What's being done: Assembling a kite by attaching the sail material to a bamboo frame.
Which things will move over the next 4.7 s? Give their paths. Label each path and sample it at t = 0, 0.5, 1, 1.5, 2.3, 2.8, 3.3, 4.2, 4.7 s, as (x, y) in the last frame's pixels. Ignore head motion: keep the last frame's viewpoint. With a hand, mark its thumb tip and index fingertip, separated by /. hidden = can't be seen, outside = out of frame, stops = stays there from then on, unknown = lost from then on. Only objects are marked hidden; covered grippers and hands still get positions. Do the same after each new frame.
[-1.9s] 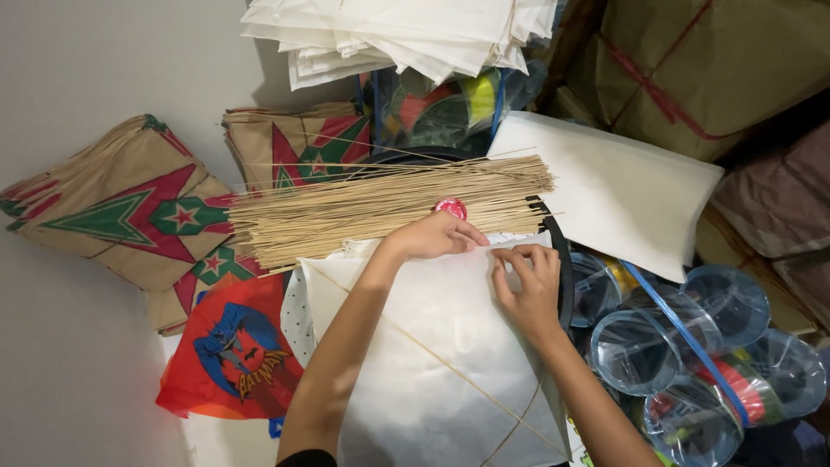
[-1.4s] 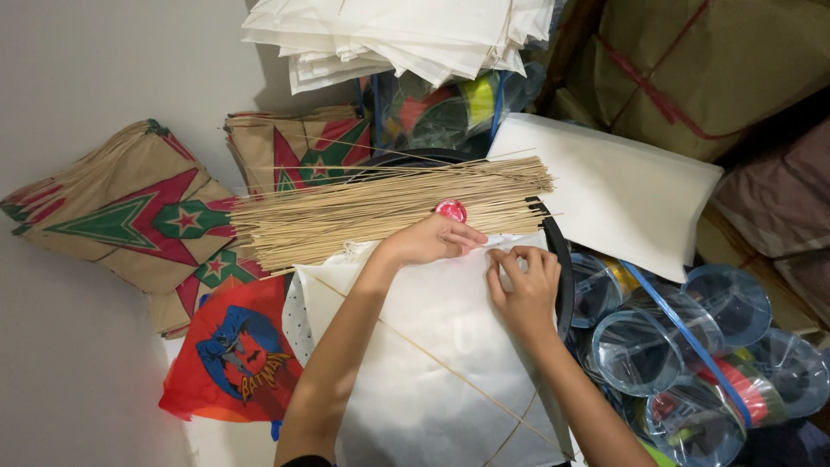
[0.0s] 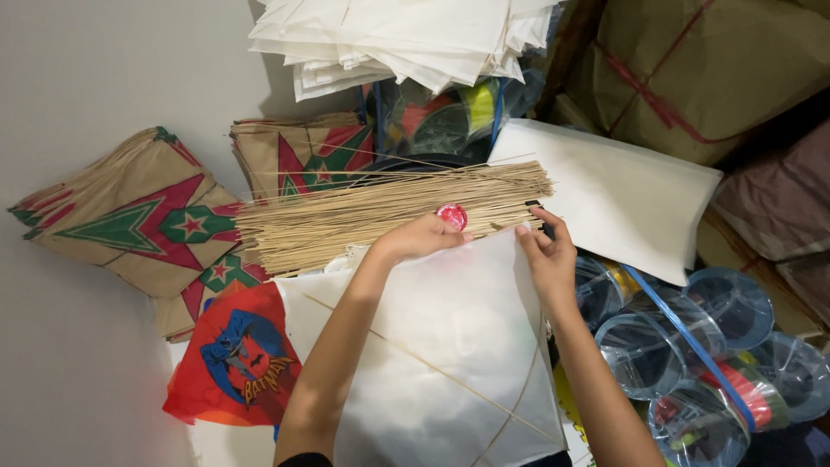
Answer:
white kite with bamboo frame: (431, 355) (426, 357) (419, 356) (404, 349) stops
left hand: (464, 241)/(468, 247) (466, 246)/(476, 243) (439, 251)/(452, 251) (410, 255)/(425, 256) (416, 257)/(429, 258) (420, 253)/(433, 257) (439, 249)/(455, 244) (458, 246)/(476, 231) (453, 249)/(475, 234)
right hand: (522, 230)/(534, 212) (516, 226)/(526, 208) (510, 228)/(512, 212) (460, 233)/(455, 216) (453, 237)/(455, 207) (470, 223)/(474, 199) (476, 262)/(475, 251) (479, 259)/(479, 249) (491, 253)/(492, 245)

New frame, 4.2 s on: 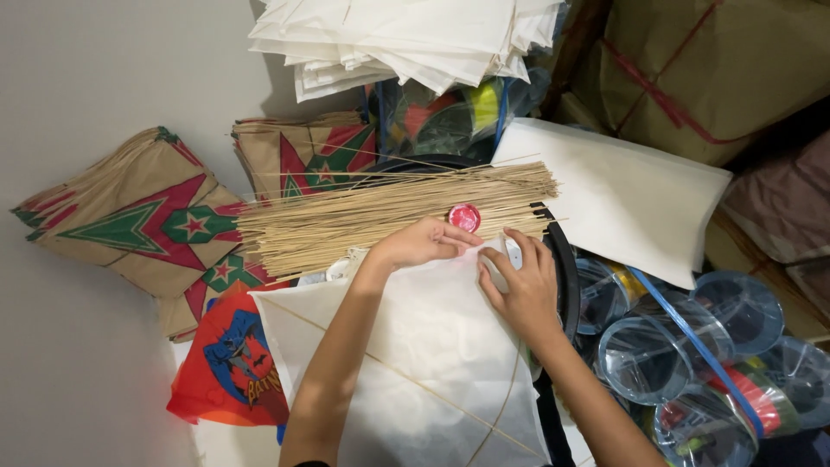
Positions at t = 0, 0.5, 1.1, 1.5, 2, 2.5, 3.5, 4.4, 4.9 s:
left hand: (462, 251)/(479, 235) (456, 254)/(479, 238) (471, 249)/(488, 238) (477, 231)/(484, 235) (474, 245)/(483, 240) (472, 243)/(483, 241) (473, 240)/(489, 223) (464, 245)/(484, 229) (480, 233)/(488, 234)
right hand: (482, 265)/(482, 254) (495, 258)/(496, 250) (504, 250)/(514, 229) (504, 244)/(511, 219) (502, 243)/(508, 218) (500, 241)/(514, 198) (491, 250)/(496, 234) (510, 255)/(509, 228) (494, 258)/(500, 231)

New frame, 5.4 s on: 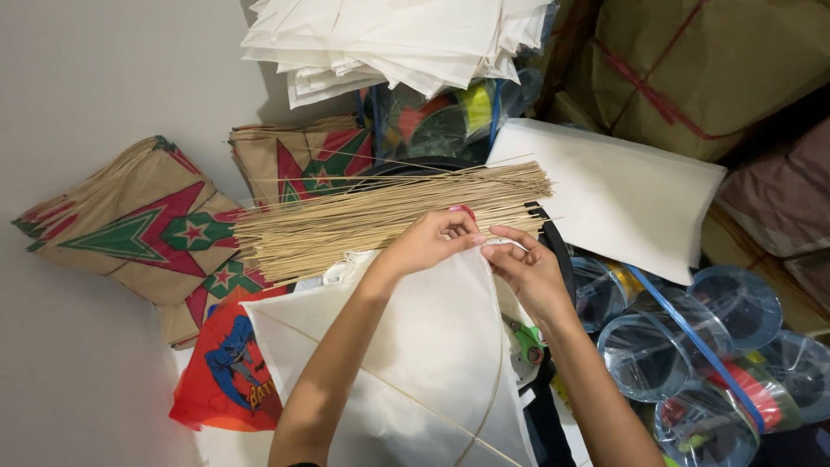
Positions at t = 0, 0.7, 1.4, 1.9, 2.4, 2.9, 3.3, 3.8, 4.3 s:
white kite with bamboo frame: (396, 363) (396, 357) (451, 292) (450, 198) (411, 129) (426, 134) (373, 290) (349, 220) (414, 196)
left hand: (482, 243)/(484, 237) (456, 248)/(459, 247) (289, 186)/(299, 183) (284, 277)/(301, 266) (170, 215)/(165, 210) (30, 246)/(33, 231) (30, 287)/(85, 265) (72, 274)/(67, 229) (185, 225)/(197, 196)
right hand: (488, 254)/(493, 229) (512, 249)/(514, 221) (610, 193)/(621, 171) (633, 186)/(657, 167) (613, 183)/(636, 162) (599, 176)/(581, 182) (542, 213)/(545, 199) (547, 193)/(554, 176) (632, 172)/(637, 154)

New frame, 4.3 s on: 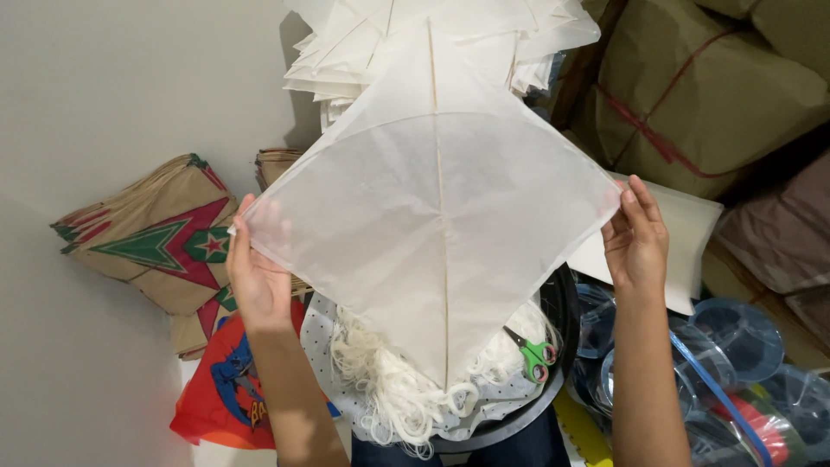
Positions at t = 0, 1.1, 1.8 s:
white kite with bamboo frame: (434, 208) (453, 158) (454, 119)
left hand: (235, 221)/(245, 199) (435, 333)/(408, 300) (436, 278)/(442, 263)
right hand: (630, 196)/(634, 181) (632, 182)/(644, 171) (475, 219)/(475, 207)

